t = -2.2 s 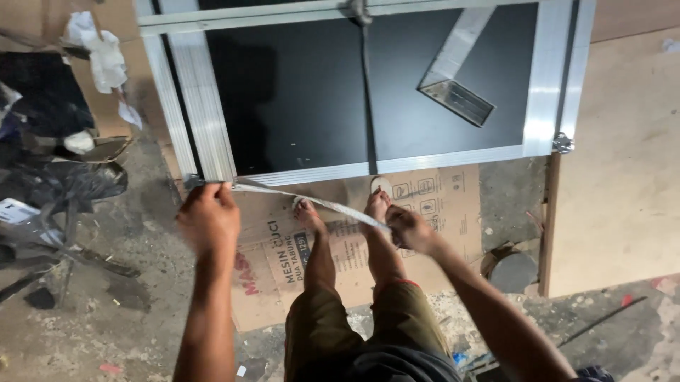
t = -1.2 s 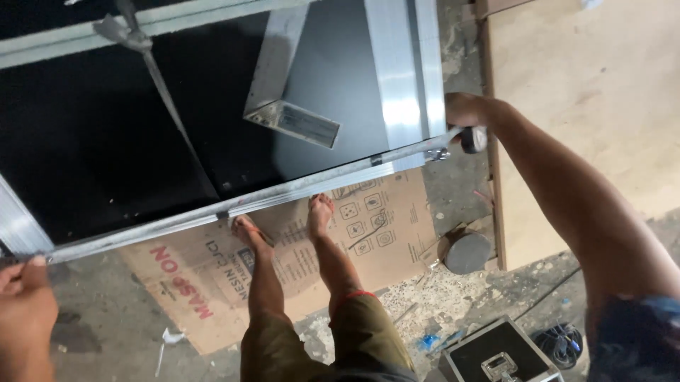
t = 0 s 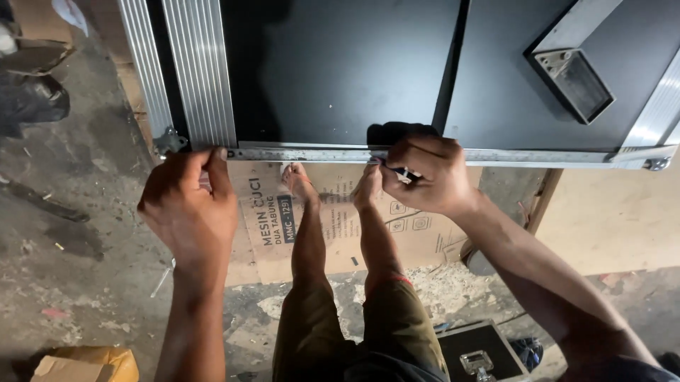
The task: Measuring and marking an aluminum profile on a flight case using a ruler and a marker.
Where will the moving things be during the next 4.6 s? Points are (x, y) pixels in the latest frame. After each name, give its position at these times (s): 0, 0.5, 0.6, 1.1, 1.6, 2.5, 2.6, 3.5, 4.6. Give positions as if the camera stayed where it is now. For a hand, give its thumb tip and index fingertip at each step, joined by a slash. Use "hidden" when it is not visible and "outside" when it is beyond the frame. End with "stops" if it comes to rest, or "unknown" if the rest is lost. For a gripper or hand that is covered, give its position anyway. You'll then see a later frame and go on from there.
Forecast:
tape measure: (351, 155) (349, 156) (350, 156) (353, 160) (354, 160) (390, 156) (393, 153) outside (507, 214)
dark marking pencil: (397, 171) (397, 181) (399, 182) (395, 180) (396, 181) (535, 143) (552, 138) hidden hidden
right hand: (379, 162)/(389, 169) (389, 163)/(394, 178) (391, 164)/(395, 179) (390, 163)/(397, 180) (387, 163)/(396, 183) (556, 117)/(534, 104) (536, 128)/(535, 115) outside (550, 221)/(536, 221)

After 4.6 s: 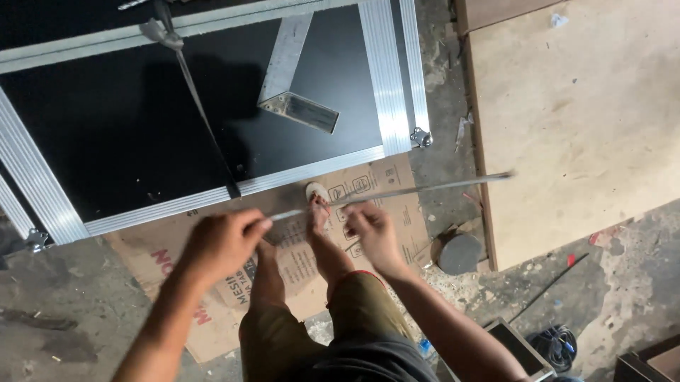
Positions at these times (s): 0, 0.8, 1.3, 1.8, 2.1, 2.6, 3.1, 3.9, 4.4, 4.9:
tape measure: (292, 213) (272, 208) (291, 212) (299, 189) (318, 175) (322, 167) (307, 169) (274, 173) (314, 164) (317, 167)
dark marking pencil: hidden hidden hidden hidden hidden hidden hidden (307, 159) (412, 161) (415, 152)
left hand: (267, 231)/(267, 231) (215, 228)/(209, 227) (253, 230)/(236, 238) (248, 208)/(237, 222) (262, 191)/(239, 218) (261, 184)/(240, 210) (250, 181)/(230, 201) (245, 177)/(230, 198) (250, 173)/(227, 198) (255, 179)/(238, 195)
right hand: (351, 207)/(343, 211) (404, 191)/(402, 190) (411, 188)/(414, 184) (420, 173)/(420, 163) (398, 157)/(398, 148) (398, 150)/(399, 150) (398, 151)/(399, 148) (303, 164)/(294, 155) (399, 151)/(400, 142) (401, 149)/(399, 149)

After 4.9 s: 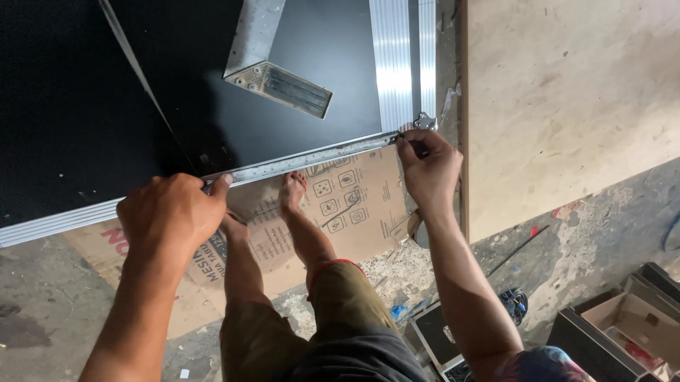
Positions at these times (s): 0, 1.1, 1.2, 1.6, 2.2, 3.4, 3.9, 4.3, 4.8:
tape measure: (303, 161) (254, 172) (254, 170) (260, 170) (262, 169) (268, 167) (134, 234) (71, 190) outside
metal try square: (249, 66) (249, 66) (249, 66) (249, 66) (249, 66) (249, 66) (252, 72) (254, 109) (229, 227)
dark marking pencil: (419, 146) (286, 168) (288, 166) (294, 166) (295, 167) (308, 157) hidden hidden hidden
left hand: (225, 177)/(204, 193) (215, 180)/(198, 205) (218, 178)/(200, 204) (219, 178)/(199, 205) (222, 173)/(199, 205) (223, 177)/(204, 205) (148, 241)/(126, 219) (25, 109)/outside (260, 276)/(246, 238)
right hand: (402, 142)/(400, 141) (266, 167)/(260, 166) (270, 166)/(264, 165) (274, 161)/(273, 168) (280, 157)/(280, 168) (286, 149)/(283, 158) (281, 105)/(297, 79) (298, 142)/(295, 124) (246, 293)/(263, 266)

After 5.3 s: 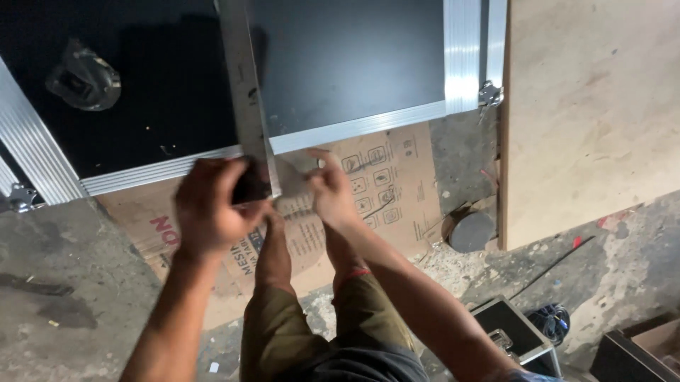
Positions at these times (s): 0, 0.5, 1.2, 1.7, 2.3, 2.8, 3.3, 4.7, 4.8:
metal try square: (255, 143) (168, 199) (164, 160) (154, 163) (159, 166) (56, 354) (186, 178) (188, 171) (189, 171)
dark marking pencil: hidden hidden (242, 188) (197, 165) (275, 248) (312, 287) (280, 269) (229, 223) (248, 216)
left hand: (271, 194)/(247, 160) (184, 251)/(173, 226) (181, 204)/(166, 177) (176, 208)/(159, 180) (181, 208)/(161, 181) outside/(35, 347) (176, 186)/(165, 175) (179, 177)/(156, 182) (178, 179)/(161, 178)
right hand: (313, 178)/(305, 153) (312, 212)/(301, 201) (237, 194)/(239, 190) (200, 175)/(194, 159) (235, 232)/(240, 227) (312, 293)/(312, 284) (280, 274)/(277, 266) (236, 245)/(229, 226) (254, 227)/(251, 218)

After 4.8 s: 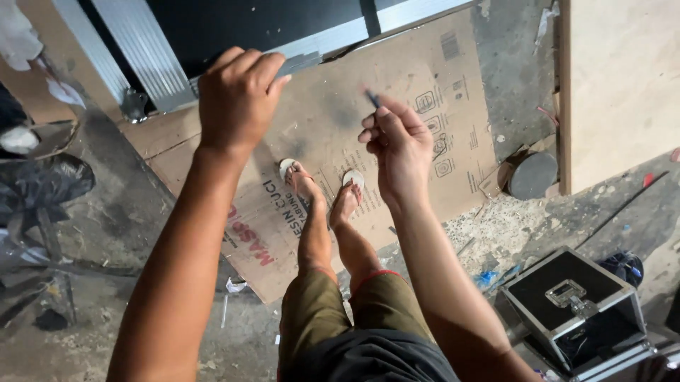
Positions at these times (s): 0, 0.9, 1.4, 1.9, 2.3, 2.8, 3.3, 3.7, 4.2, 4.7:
metal try square: (301, 62) (280, 91) (284, 86) (329, 132) outside outside outside outside outside outside
dark marking pencil: (373, 99) (365, 85) (341, 96) (405, 86) (455, 77) (515, 67) outside outside outside hidden
black rubber strap: (370, 17) outside outside outside stops
left hand: (284, 80)/(276, 69) (267, 76)/(261, 91) (256, 73)/(261, 87) (351, 129)/(347, 125) (442, 55)/(445, 20) (440, 50)/(442, 18) (442, 47)/(443, 17) (450, 43)/(447, 14) (444, 45)/(446, 14) (445, 47)/(445, 17)
right hand: (381, 111)/(376, 102) (380, 49)/(363, 67) (346, 57)/(338, 82) (474, 124)/(470, 144) (485, 145)/(474, 156) (502, 71)/(508, 62) outside outside outside (477, 61)/(478, 69)

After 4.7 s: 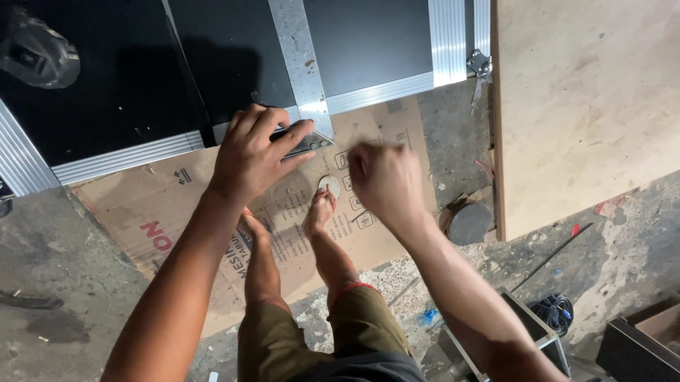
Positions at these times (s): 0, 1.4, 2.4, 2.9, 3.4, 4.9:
metal try square: (309, 93) (306, 120) (305, 119) (183, 138) outside hidden
dark marking pencil: hidden (349, 175) (373, 190) (429, 298) (450, 229) hidden
left hand: (312, 151)/(308, 126) (294, 129)/(287, 121) (292, 131)/(284, 125) (160, 179)/(157, 176) (212, 45)/(202, 45) unknown
right hand: (349, 160)/(352, 166) (349, 179)/(361, 191) (378, 205)/(372, 193) (438, 299)/(433, 293) (471, 241)/(457, 232) (589, 220)/(580, 218)

